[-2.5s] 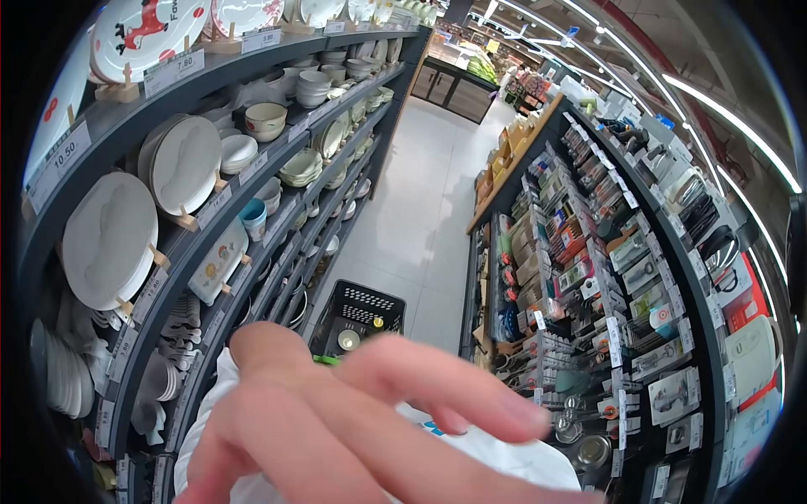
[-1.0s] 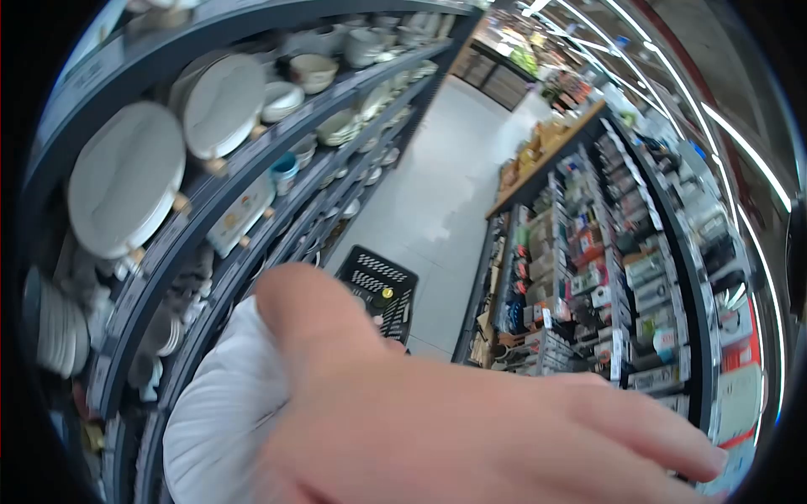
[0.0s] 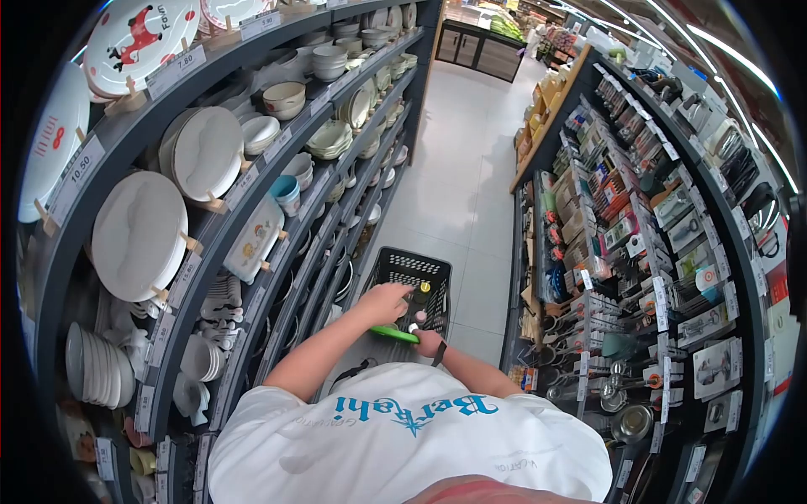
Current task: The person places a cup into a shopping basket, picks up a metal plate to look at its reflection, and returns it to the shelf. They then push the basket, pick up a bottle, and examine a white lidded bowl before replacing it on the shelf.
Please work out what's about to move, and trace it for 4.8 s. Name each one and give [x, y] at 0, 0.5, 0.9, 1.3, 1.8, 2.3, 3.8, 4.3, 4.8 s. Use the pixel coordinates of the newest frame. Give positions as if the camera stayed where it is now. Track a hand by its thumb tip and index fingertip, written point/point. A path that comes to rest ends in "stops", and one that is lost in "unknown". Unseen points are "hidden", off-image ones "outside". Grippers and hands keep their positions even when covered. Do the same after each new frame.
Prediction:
black shopping basket with green handle: [409, 295] [406, 308] [403, 323] [403, 331] [394, 346] [384, 363] [369, 401] [369, 397] [371, 386]
left hand: [406, 306]/[411, 291] [395, 354]/[386, 342] [389, 371]/[383, 358] [382, 376]/[376, 369] [375, 394]/[366, 387] [365, 418]/[357, 408] [360, 452]/[357, 443] stops
right hand: [413, 345]/[412, 338] [405, 356]/[415, 351] [405, 374]/[415, 369] [399, 386]/[411, 380] [389, 405]/[400, 401] [382, 425]/[389, 421] [377, 458]/[383, 451] [379, 455]/[381, 448] [380, 452]/[382, 443]

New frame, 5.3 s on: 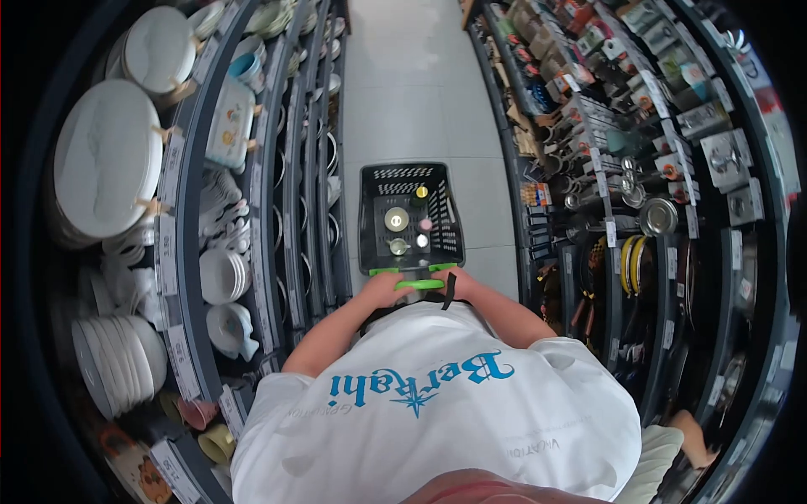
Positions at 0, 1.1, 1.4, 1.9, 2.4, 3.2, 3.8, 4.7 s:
black shopping basket with green handle: [409, 218] [400, 220] [398, 224] [391, 229] [387, 237] [389, 261] [390, 276] [394, 313]
left hand: [412, 292]/[401, 286] [406, 293]/[397, 284] [401, 293]/[394, 284] [385, 302]/[385, 283] [385, 322]/[377, 304] [391, 385]/[390, 384] [389, 420]/[391, 417] [391, 453]/[393, 451]

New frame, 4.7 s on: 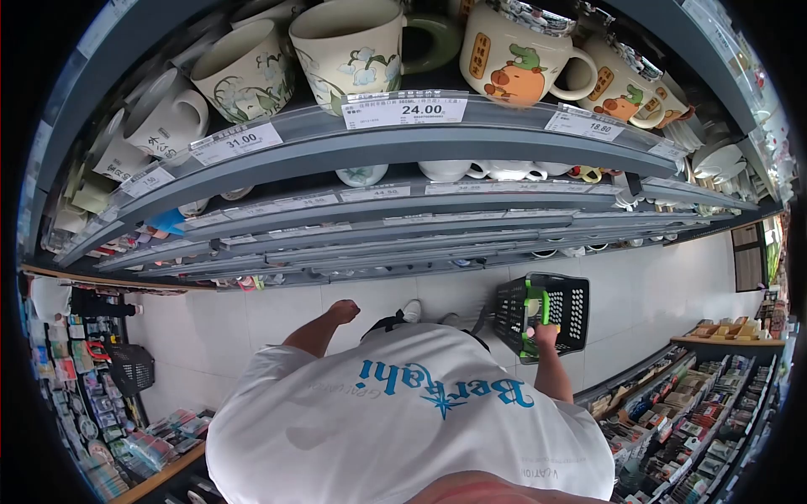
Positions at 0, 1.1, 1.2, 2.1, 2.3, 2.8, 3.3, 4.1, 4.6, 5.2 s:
black shopping basket with green handle: [543, 316] [533, 318] [527, 318] [481, 316] [471, 316] [470, 315] [446, 312] [387, 327] [340, 333] [299, 344]
left hand: [357, 312]/[357, 314] [348, 343]/[345, 344] [346, 340]/[339, 342] [283, 337]/[281, 333] [287, 329]/[285, 325] [293, 321]/[293, 322] [277, 338]/[277, 338] [235, 366]/[236, 373] [237, 368]/[240, 369] [254, 355]/[260, 341]
right hand: [535, 322]/[538, 329] [504, 317]/[508, 322] [502, 317]/[507, 322] [478, 314]/[486, 318] [465, 313]/[472, 319] [447, 313]/[452, 318] [413, 319]/[418, 325] [371, 321]/[380, 330] [316, 330]/[323, 338] [268, 363]/[279, 355]

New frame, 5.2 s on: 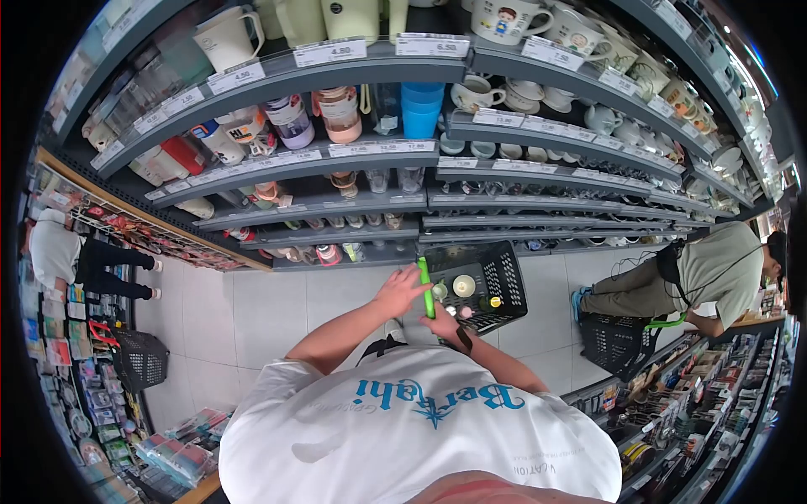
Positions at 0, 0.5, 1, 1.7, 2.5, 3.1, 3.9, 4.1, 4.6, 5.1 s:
black shopping basket with green handle: [472, 287] [481, 293] [476, 297] [423, 326] [389, 365] [365, 378] [340, 372] [330, 365] [301, 348] [271, 330]
left hand: [411, 306]/[426, 287] [414, 313]/[418, 308] [402, 323]/[404, 319] [372, 395]/[372, 390] [432, 414]/[415, 419] [414, 394]/[406, 397] [402, 399]/[399, 400] [389, 395]/[385, 397] [357, 385]/[354, 387] [318, 369]/[316, 372]
right hand: [419, 318]/[426, 311] [490, 345]/[493, 336] [550, 355]/[551, 358] [528, 340]/[528, 342] [516, 341]/[519, 341] [427, 379]/[412, 374] [408, 383]/[408, 378] [393, 382]/[394, 376] [357, 370]/[359, 365] [320, 353]/[320, 351]

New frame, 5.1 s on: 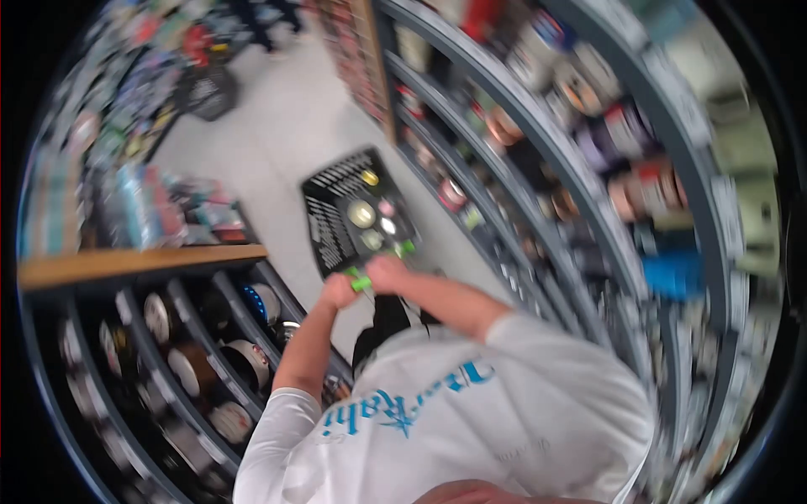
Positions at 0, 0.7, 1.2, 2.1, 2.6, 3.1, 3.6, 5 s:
black shopping basket with green handle: [358, 214] [330, 203] [302, 186] [338, 202] [330, 194] [313, 181] [303, 181] [343, 159]
white bottle with pink lid: [386, 209] [386, 209] [386, 209] [377, 198] [372, 193] [369, 189] [353, 179] [459, 251]
left hand: [360, 287]/[354, 285] [362, 269]/[357, 267] [363, 276]/[359, 273] [364, 287]/[362, 281] [364, 284]/[362, 279] [366, 279]/[360, 279] [364, 269]/[360, 269] [438, 282]/[466, 219]
right hand: [376, 279]/[377, 277] [379, 259]/[378, 256] [356, 268]/[364, 271] [371, 202]/[370, 199] [372, 201]/[366, 194] [369, 198]/[364, 192] [358, 187]/[348, 180] [482, 273]/[471, 234]

